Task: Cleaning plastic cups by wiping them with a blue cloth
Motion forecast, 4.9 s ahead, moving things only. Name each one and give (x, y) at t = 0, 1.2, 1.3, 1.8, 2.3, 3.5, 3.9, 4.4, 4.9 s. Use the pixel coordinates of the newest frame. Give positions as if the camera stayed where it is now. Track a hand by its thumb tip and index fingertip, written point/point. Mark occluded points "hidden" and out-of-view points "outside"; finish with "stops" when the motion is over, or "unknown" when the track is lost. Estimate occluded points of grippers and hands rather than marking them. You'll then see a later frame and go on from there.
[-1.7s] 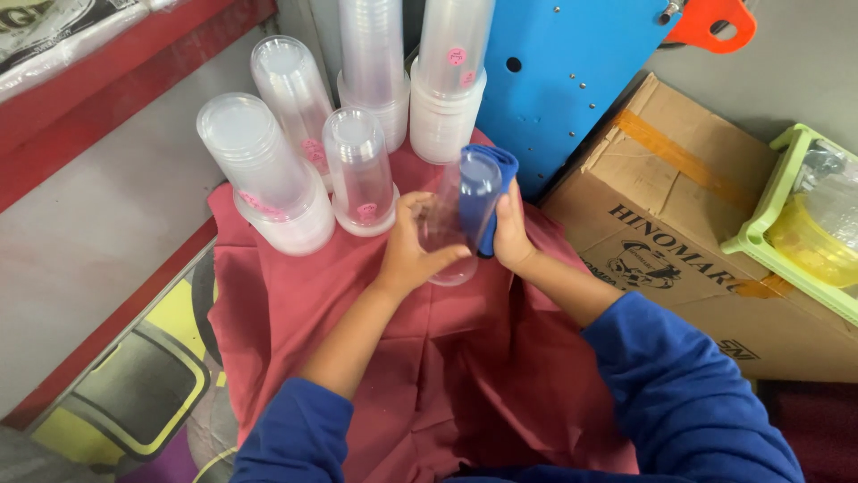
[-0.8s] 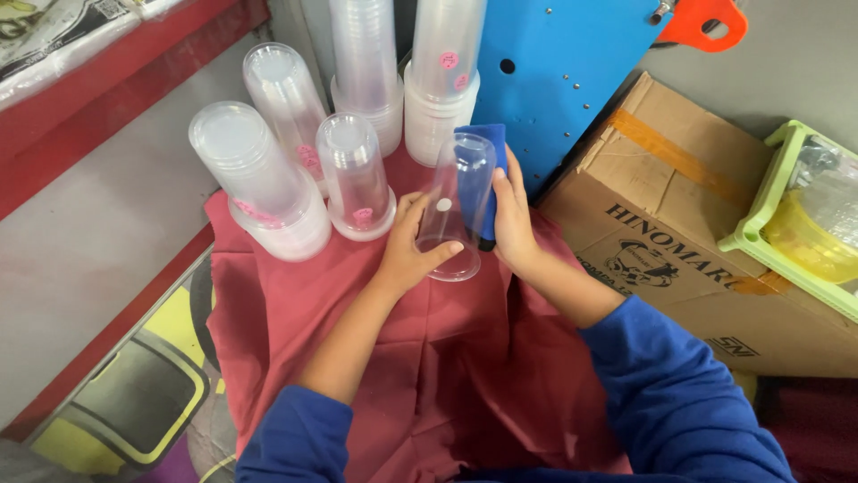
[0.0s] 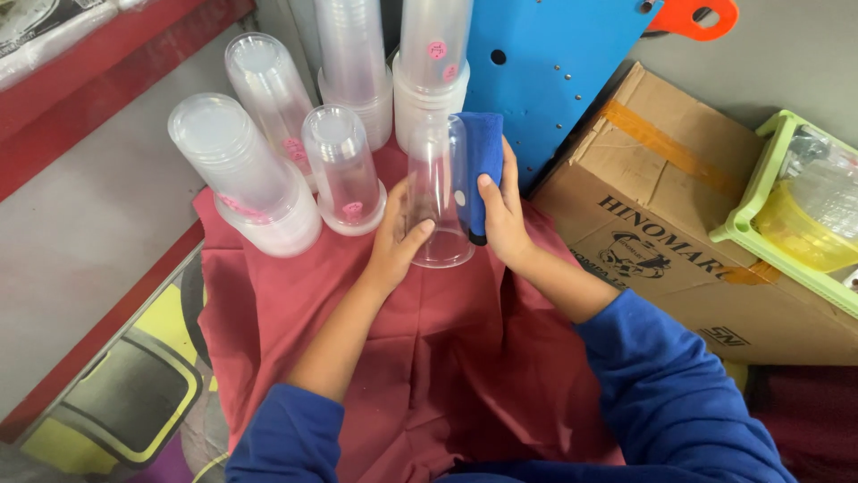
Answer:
left hand: (432, 221)/(416, 174) (445, 238)/(424, 179) (451, 243)/(426, 180) (453, 243)/(421, 179) (445, 234)/(414, 176) (449, 230)/(419, 172) (456, 253)/(427, 181) (443, 237)/(415, 195) (451, 248)/(424, 192)
right hand: (484, 176)/(499, 133) (487, 176)/(496, 135) (487, 176)/(493, 134) (482, 177)/(490, 137) (487, 174)/(484, 135) (490, 171)/(490, 136) (474, 182)/(484, 138) (477, 195)/(499, 143) (478, 184)/(486, 143)

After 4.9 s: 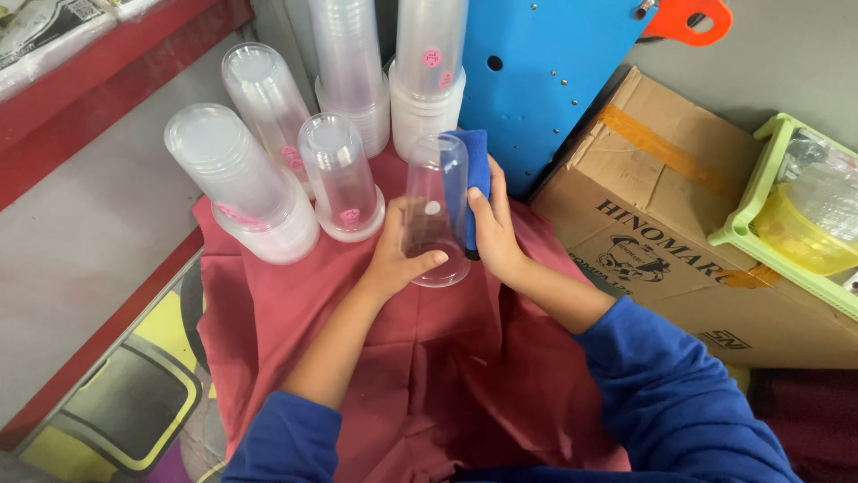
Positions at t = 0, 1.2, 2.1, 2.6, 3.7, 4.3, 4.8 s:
left hand: (449, 255)/(422, 199) (446, 248)/(413, 187) (449, 243)/(419, 189) (443, 238)/(416, 187) (460, 267)/(424, 199) (444, 245)/(417, 190) (445, 246)/(416, 190)
right hand: (476, 190)/(484, 149) (469, 194)/(483, 149) (476, 188)/(480, 149) (476, 203)/(486, 157) (489, 190)/(482, 156) (478, 205)/(488, 160) (475, 209)/(487, 165)

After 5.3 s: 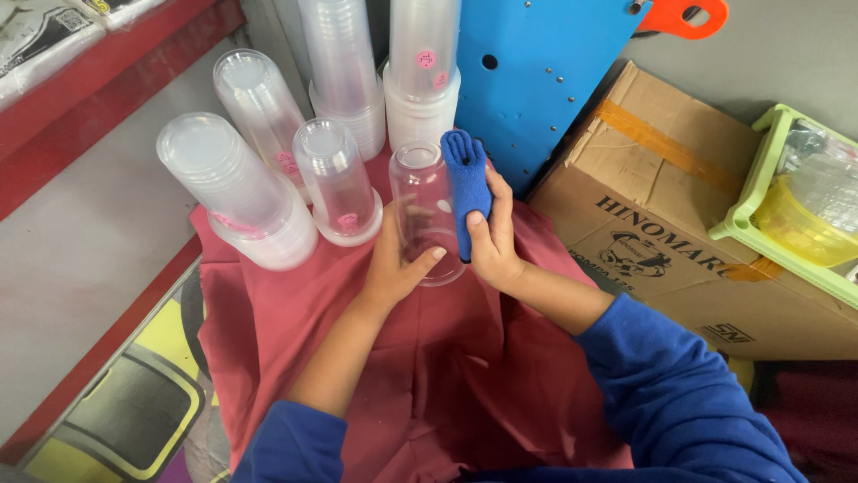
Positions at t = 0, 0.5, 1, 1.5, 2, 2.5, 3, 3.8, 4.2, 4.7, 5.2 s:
clear plastic cup with pink sticker: (426, 213) (439, 224) (447, 234) (428, 216) (428, 213) (437, 216) (424, 210) (435, 214) stops
left hand: (445, 249)/(413, 193) (457, 270)/(423, 205) (456, 282)/(430, 212) (444, 246)/(399, 194) (445, 260)/(417, 192) (455, 263)/(426, 193) (447, 251)/(407, 200) (445, 267)/(419, 200) (441, 242)/(416, 192) (440, 250)/(405, 182) (450, 249)/(412, 180)
right hand: (473, 212)/(483, 165) (484, 199)/(482, 158) (486, 194)/(479, 158) (480, 203)/(485, 159) (482, 208)/(489, 164) (486, 196)/(490, 156) (477, 217)/(489, 173) (486, 199)/(488, 158) (483, 199)/(492, 157) (474, 196)/(481, 153) (471, 173)/(459, 145)

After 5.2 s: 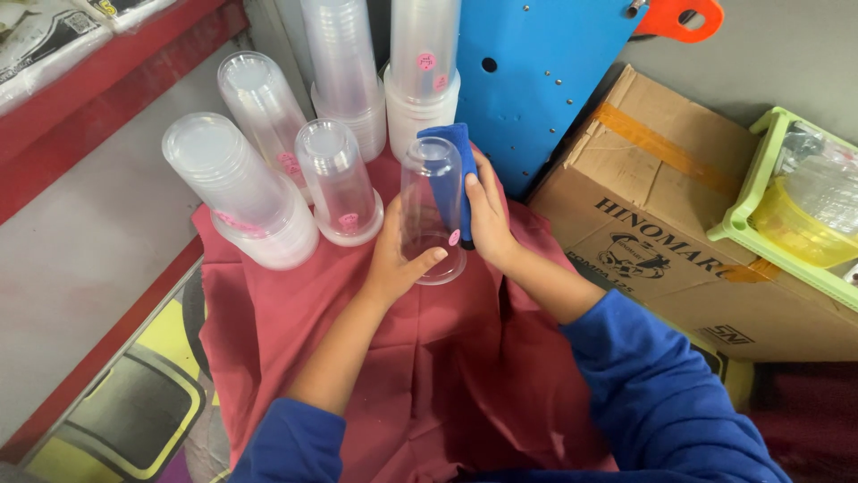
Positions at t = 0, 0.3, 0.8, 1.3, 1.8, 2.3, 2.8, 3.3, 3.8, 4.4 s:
folded blue cloth: (454, 180) (456, 170) (465, 172) (477, 174) (472, 186) (472, 191) (471, 192) (478, 184) stops
left hand: (450, 249)/(414, 181) (440, 242)/(405, 180) (446, 248)/(413, 186) (451, 255)/(419, 188) (447, 251)/(412, 187) (447, 250)/(404, 205) (446, 246)/(404, 203) (454, 257)/(419, 211) (440, 237)/(418, 196) (455, 268)/(428, 197)
right hand: (471, 174)/(460, 146) (473, 166)/(463, 134) (481, 177)/(482, 138) (495, 184)/(496, 147) (485, 196)/(492, 154) (482, 193)/(490, 148) (479, 199)/(487, 154) (485, 192)/(489, 152) stops

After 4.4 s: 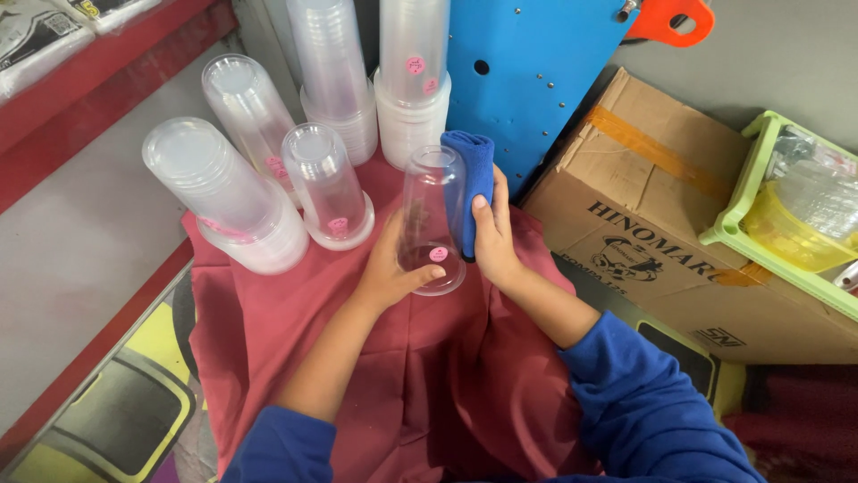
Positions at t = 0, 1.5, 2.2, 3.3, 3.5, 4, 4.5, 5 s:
clear plastic cup with pink sticker: (433, 220) (417, 204) stops
folded blue cloth: (471, 186) (463, 192) (440, 189) (452, 183) stops
left hand: (445, 273)/(417, 201) (429, 246)/(391, 190) (425, 235)/(392, 189) (417, 235)/(388, 193) (405, 232)/(396, 196) (381, 224)/(398, 197) (406, 228)/(393, 195) (389, 220)/(397, 194)
right hand: (479, 197)/(482, 158) (467, 205)/(478, 162) (445, 185)/(448, 153) (462, 190)/(461, 150) (462, 186)/(453, 153) (460, 188)/(454, 155) (458, 183)/(453, 148) (457, 192)/(462, 154)

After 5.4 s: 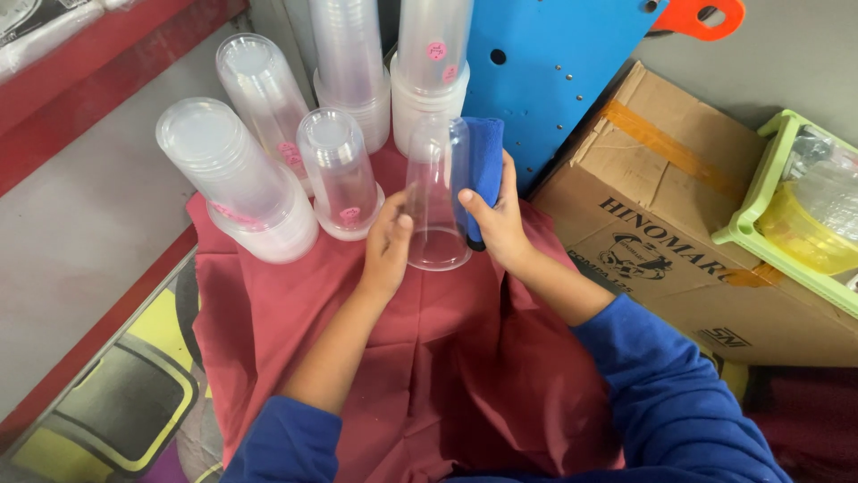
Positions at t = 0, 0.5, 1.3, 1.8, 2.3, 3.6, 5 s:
clear plastic cup with pink sticker: (437, 193) (442, 211) (444, 214) (433, 207) (437, 198) (345, 144) (341, 170)
folded blue cloth: (480, 174) (481, 157) (460, 152) (460, 201) (465, 209) stops
left hand: (411, 213)/(414, 187) (462, 251)/(423, 188) (459, 254)/(424, 187) (446, 253)/(416, 188) (424, 238)/(406, 184) (349, 284)/(314, 213) (339, 276)/(304, 204)
right hand: (461, 191)/(487, 143) (486, 177)/(494, 122) (441, 152)/(433, 117) (441, 187)/(442, 177) (447, 238)/(430, 145) (336, 202)/(370, 118) (343, 243)/(355, 159)

